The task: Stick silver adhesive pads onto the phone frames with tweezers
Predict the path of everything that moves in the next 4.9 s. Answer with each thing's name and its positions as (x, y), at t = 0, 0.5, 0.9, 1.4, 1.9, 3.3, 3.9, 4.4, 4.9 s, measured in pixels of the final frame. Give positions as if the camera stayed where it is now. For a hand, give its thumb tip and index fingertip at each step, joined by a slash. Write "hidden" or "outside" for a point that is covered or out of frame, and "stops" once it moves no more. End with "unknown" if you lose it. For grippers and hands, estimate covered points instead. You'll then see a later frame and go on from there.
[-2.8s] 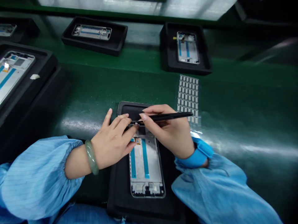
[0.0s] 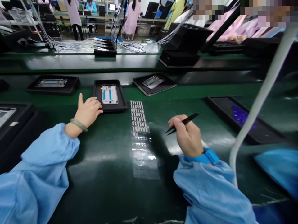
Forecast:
black tweezers: (183, 123) (156, 129) (154, 129) (156, 130) (154, 130) (153, 130) (161, 127) (126, 132) (112, 125)
black tray with phone frame: (110, 96) (101, 158) (106, 177) stops
small silver adhesive pad: hidden hidden hidden hidden hidden hidden (143, 130) (120, 132) (96, 135)
left hand: (101, 109)/(102, 109) (95, 216)/(87, 216) (132, 168)/(131, 151) (137, 138)/(138, 134) (138, 138)/(137, 133) (139, 143)/(138, 133) (141, 142)/(140, 127) (105, 148)/(106, 151) (94, 156)/(93, 145)
right hand: (176, 118)/(169, 125) (147, 128)/(150, 128) (143, 128)/(147, 128) (146, 128)/(150, 128) (143, 128)/(146, 129) (143, 129)/(146, 129) (152, 124)/(154, 122) (110, 139)/(116, 135) (101, 127)/(107, 127)

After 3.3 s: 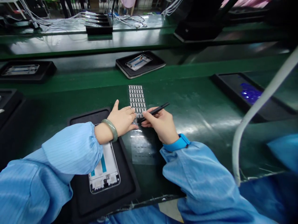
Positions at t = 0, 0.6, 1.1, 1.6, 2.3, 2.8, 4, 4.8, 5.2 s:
black tweezers: (154, 112) (162, 107) (122, 113) (108, 109) (106, 114) stops
small silver adhesive pad: hidden (143, 112) (117, 116) (92, 120) (90, 126) (90, 126) hidden hidden hidden
left hand: (139, 127)/(137, 117) (140, 125)/(139, 110) (101, 132)/(103, 135) (91, 141)/(90, 131) (91, 140)/(91, 133) (91, 140)/(94, 131) (93, 138)/(95, 128) stops
right hand: (143, 112)/(146, 111) (152, 104)/(154, 103) (104, 122)/(112, 118) (97, 112)/(103, 111) (94, 119)/(100, 118) (94, 120)/(99, 119) (93, 120)/(94, 118) stops

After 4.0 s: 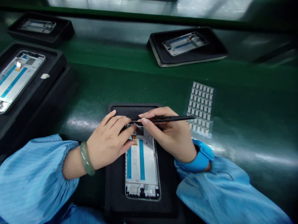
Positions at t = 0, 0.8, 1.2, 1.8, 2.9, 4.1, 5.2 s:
black tweezers: (165, 119) (164, 119) (165, 119) (164, 119) (161, 117) (163, 117) (171, 119)
right hand: (143, 120)/(144, 117) (143, 120)/(144, 117) (143, 120)/(145, 117) (143, 120)/(144, 117) (141, 119)/(141, 117) (142, 119)/(144, 116) (146, 120)/(150, 117)

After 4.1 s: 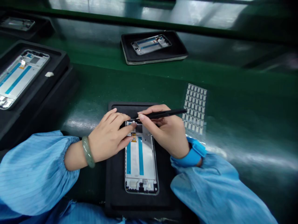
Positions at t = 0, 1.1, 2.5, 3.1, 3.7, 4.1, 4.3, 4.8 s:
black tweezers: (161, 114) (169, 116) (164, 116) (167, 130) (161, 141) stops
left hand: (132, 135)/(135, 126) (131, 134)/(135, 122) (128, 120)/(131, 119) (130, 119)/(131, 121) stops
right hand: (141, 117)/(143, 113) (145, 117)/(149, 115) (143, 116)/(146, 115) (145, 125)/(150, 125) (143, 136)/(140, 133) (142, 134)/(141, 133) (143, 133)/(144, 131) (144, 133)/(143, 131)

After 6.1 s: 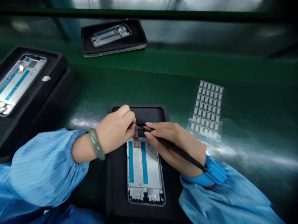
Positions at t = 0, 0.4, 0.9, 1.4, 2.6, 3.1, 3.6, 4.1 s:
black tweezers: (173, 147) (169, 140) (169, 150) (164, 152) (172, 144) (168, 124) (192, 111) (235, 88)
black tray with phone frame: (144, 164) (144, 164) (144, 164) (144, 164) (144, 164) (144, 164) (163, 106) (185, 38)
black tray with phone frame: (20, 84) (20, 84) (20, 84) (20, 84) (20, 84) (20, 84) (20, 84) (3, 96)
left hand: (132, 122)/(133, 126) (134, 122)/(134, 124) (132, 123)/(133, 126) (132, 123)/(133, 127) (131, 123)/(132, 126) (134, 122)/(132, 125) (71, 133)/(68, 116) (32, 128)/(26, 128)
right hand: (149, 136)/(150, 135) (149, 134)/(149, 131) (150, 140)/(146, 137) (150, 141)/(143, 139) (149, 136)/(151, 136) (162, 122)/(166, 115) unknown

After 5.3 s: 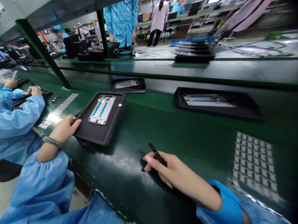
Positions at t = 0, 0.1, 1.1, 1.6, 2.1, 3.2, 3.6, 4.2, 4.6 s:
black tweezers: (156, 155) (149, 151) (206, 216) outside outside (276, 175) (266, 178) (219, 140) (202, 144)
black tray with phone frame: (100, 116) (102, 116) (139, 153) (175, 189) (177, 193) stops
small silver adhesive pad: hidden hidden hidden hidden hidden (214, 164) (193, 157) (181, 142) (171, 144)
left hand: (81, 120)/(78, 123) (83, 122)/(80, 124) (133, 147)/(134, 138) (149, 169)/(155, 160) (201, 187)/(211, 176) (219, 173)/(211, 174) (200, 164)/(187, 167) (168, 161)/(167, 151) (165, 169)/(167, 153)
right hand: (145, 155)/(147, 164) (140, 151)/(141, 162) unknown

